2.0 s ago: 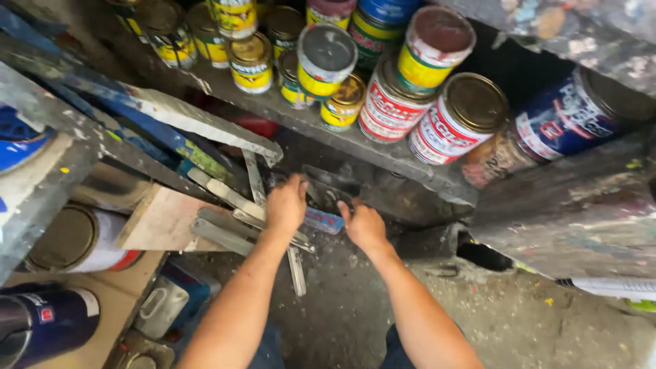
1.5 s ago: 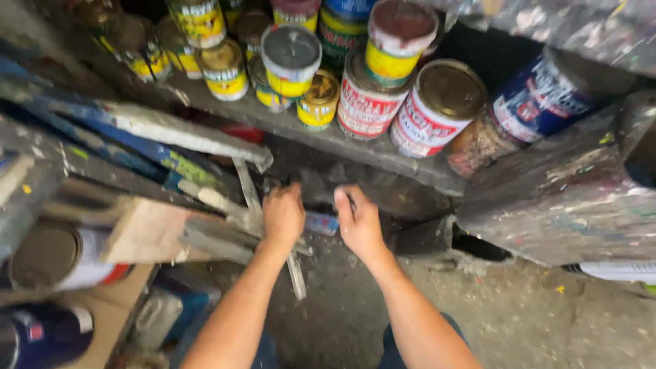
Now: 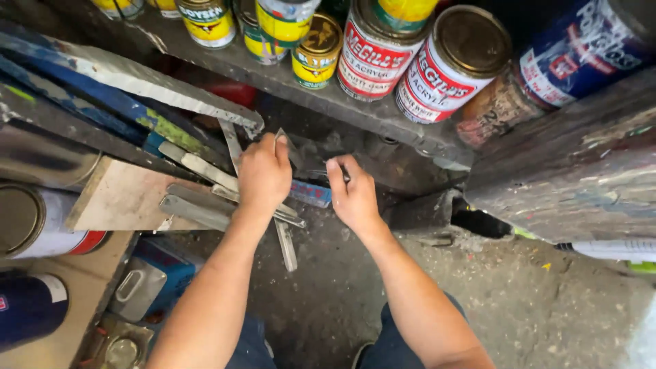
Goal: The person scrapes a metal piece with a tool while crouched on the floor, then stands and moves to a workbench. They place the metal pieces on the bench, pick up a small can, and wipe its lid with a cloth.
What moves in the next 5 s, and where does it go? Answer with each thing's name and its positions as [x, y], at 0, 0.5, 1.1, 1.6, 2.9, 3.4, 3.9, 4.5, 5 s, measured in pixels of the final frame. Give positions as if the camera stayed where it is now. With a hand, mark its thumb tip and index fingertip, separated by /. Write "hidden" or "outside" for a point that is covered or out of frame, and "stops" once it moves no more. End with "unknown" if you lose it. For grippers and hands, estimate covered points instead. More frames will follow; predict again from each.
small metal scraper: [324, 172] [319, 169] [325, 175] [329, 172] [329, 170] [342, 168] [338, 170] [339, 176] [344, 176]
pale paint-coated flat metal strip: [292, 156] [297, 162] [309, 170] [318, 170] [296, 152] [262, 165] [258, 201] [301, 211] [301, 211]
left hand: [283, 137]/[276, 151] [280, 151]/[283, 142] [295, 154]/[297, 160] [302, 150]/[294, 166] [279, 130]/[276, 142] [162, 121]/[175, 140] [229, 184]/[216, 181] [294, 164]/[288, 159] [291, 155]/[287, 145]
right hand: [331, 163]/[329, 165] [324, 171]/[332, 177] [332, 169]/[330, 176] [338, 166]/[335, 172] [342, 160]/[336, 163] [351, 158]/[350, 166] [347, 159]/[346, 167] [343, 170]/[344, 170] [345, 176]/[346, 173]

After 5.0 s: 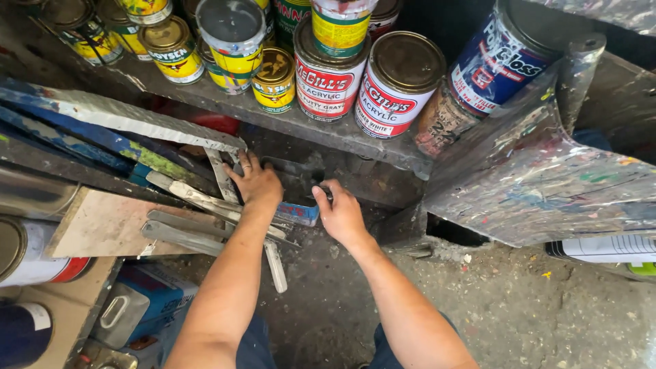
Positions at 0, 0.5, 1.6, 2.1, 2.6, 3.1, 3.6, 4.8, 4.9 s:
small metal scraper: [316, 191] [317, 191] [314, 189] [315, 188] [312, 191] [292, 186] [302, 193] [297, 185] [297, 182]
gray flat metal strip: hidden hidden hidden [272, 166] [263, 166] [277, 185] [259, 171] [276, 180] [277, 179]
left hand: [268, 173]/[266, 164] [275, 182]/[267, 169] [242, 160]/[229, 145] [261, 179]/[259, 181] [268, 186]/[258, 179] [271, 174]/[270, 176] [241, 156]/[238, 165] [269, 170]/[267, 170] [269, 169]/[269, 170]
right hand: [315, 190]/[319, 187] [315, 191]/[319, 188] [313, 186]/[318, 186] [318, 184]/[322, 183] [315, 191]/[323, 187] [299, 175]/[298, 180] [308, 183]/[310, 193] [305, 175]/[303, 186] [308, 172]/[304, 181]

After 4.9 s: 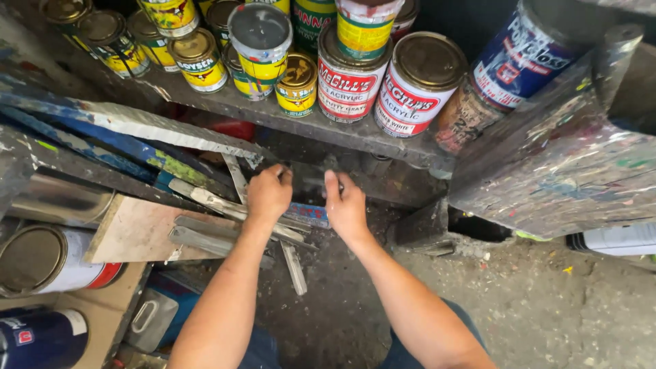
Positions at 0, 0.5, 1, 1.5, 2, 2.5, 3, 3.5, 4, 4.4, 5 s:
gray flat metal strip: [297, 182] [276, 170] [290, 179] [294, 182] [293, 178] [286, 179] [289, 176] [269, 168] [281, 174] [287, 178] [288, 176]
left hand: [290, 173]/[289, 174] [259, 156]/[255, 165] [278, 171]/[274, 172] [279, 171]/[277, 173] [279, 167]/[275, 168] [274, 170]/[267, 165] [276, 165]/[269, 166] [247, 156]/[237, 156] [267, 161]/[260, 161] [280, 172]/[277, 166] [272, 159]/[269, 164]
right hand: [330, 173]/[325, 183] [333, 176]/[331, 187] [336, 169]/[329, 178] [336, 176]/[329, 184] [327, 178]/[319, 184] [315, 189]/[315, 181] [312, 194]/[312, 184] [319, 187]/[321, 185] [319, 181]/[321, 182] [322, 181]/[332, 185] [324, 175]/[320, 181]

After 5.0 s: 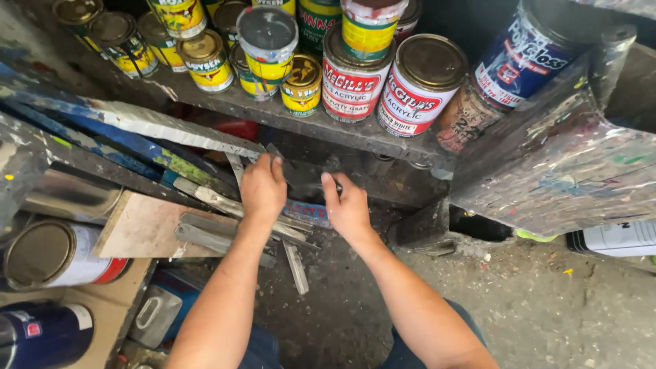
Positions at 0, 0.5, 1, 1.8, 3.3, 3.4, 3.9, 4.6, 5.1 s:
small metal scraper: [319, 186] [336, 184] [337, 186] [332, 197] [336, 190] [336, 191] [336, 191] [330, 188] [325, 188]
gray flat metal strip: [291, 177] [256, 180] [275, 224] [293, 226] stops
dark gray flat metal strip: [277, 154] [277, 154] [277, 154] [277, 154] hidden hidden [322, 188] [327, 187] [307, 188]
left hand: [276, 159]/[272, 165] [210, 154]/[208, 163] [254, 218]/[248, 221] [278, 175]/[265, 167] [297, 173]/[298, 179] [301, 174]/[300, 178] [287, 192]/[286, 192] [291, 172]/[286, 172] [292, 178]/[290, 181]
right hand: [327, 175]/[323, 181] [342, 173]/[343, 180] [341, 177]/[345, 184] [335, 192]/[339, 196] [337, 190]/[340, 188] [338, 190]/[341, 188] [339, 193]/[342, 189] [337, 188]/[341, 191] [332, 179]/[329, 187]

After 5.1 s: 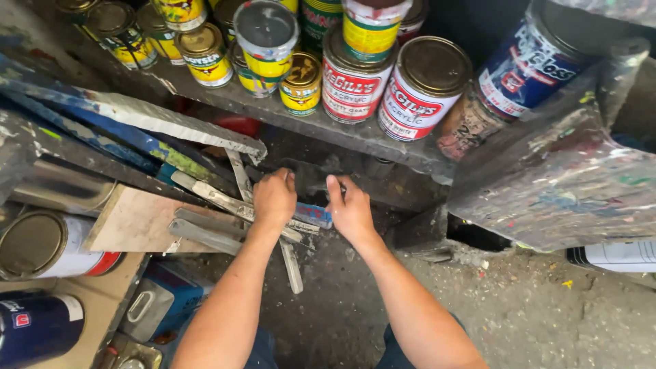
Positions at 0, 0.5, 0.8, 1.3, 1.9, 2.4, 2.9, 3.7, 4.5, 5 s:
small metal scraper: [323, 187] [313, 186] [310, 185] [314, 189] [313, 188] [312, 190] [307, 187] [314, 184] [309, 189] [316, 182]
dark gray flat metal strip: [302, 188] [292, 186] [293, 184] [299, 187] [290, 181] [279, 176] [275, 176] [294, 183] [279, 180] [296, 182]
left hand: [290, 175]/[289, 177] [275, 168]/[273, 174] [280, 171]/[277, 174] [288, 177]/[285, 183] [273, 168]/[271, 173] [256, 159]/[254, 163] [256, 162]/[254, 171] [280, 171]/[275, 178] [265, 167]/[267, 156] [282, 175]/[280, 172]
right hand: [330, 178]/[327, 186] [322, 176]/[321, 179] [317, 176]/[316, 181] [323, 182]/[322, 185] [320, 180]/[326, 179] [315, 184]/[318, 188] [312, 181]/[314, 184] [321, 178]/[320, 181] [312, 190]/[319, 192] [327, 173]/[323, 175]

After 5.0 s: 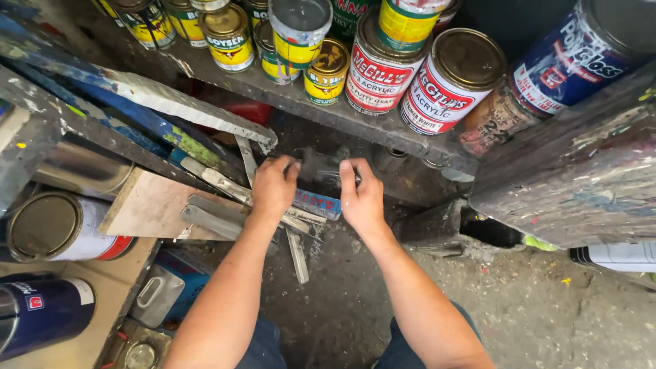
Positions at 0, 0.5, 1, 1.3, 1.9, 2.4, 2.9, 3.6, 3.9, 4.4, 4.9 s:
dark gray flat metal strip: [310, 174] [308, 174] [294, 164] [311, 175] [313, 178] [297, 167] [293, 161] [313, 176] [304, 165] [317, 181] [314, 181]
left hand: [297, 166]/[294, 163] [293, 164]/[292, 161] [274, 152]/[274, 153] [300, 163]/[299, 165] [298, 169]/[297, 171] [278, 159]/[280, 155] [267, 150]/[267, 147] [301, 169]/[303, 163] [290, 157]/[291, 152] [306, 184]/[309, 179] [302, 179]/[301, 181]
right hand: [346, 165]/[341, 168] [342, 171]/[335, 175] [340, 169]/[338, 174] [345, 167]/[336, 170] [350, 165]/[340, 170] [342, 166]/[338, 172] [339, 172]/[340, 177] [333, 166]/[330, 166] [341, 171]/[340, 174] [336, 175]/[338, 178] [342, 175]/[343, 176]

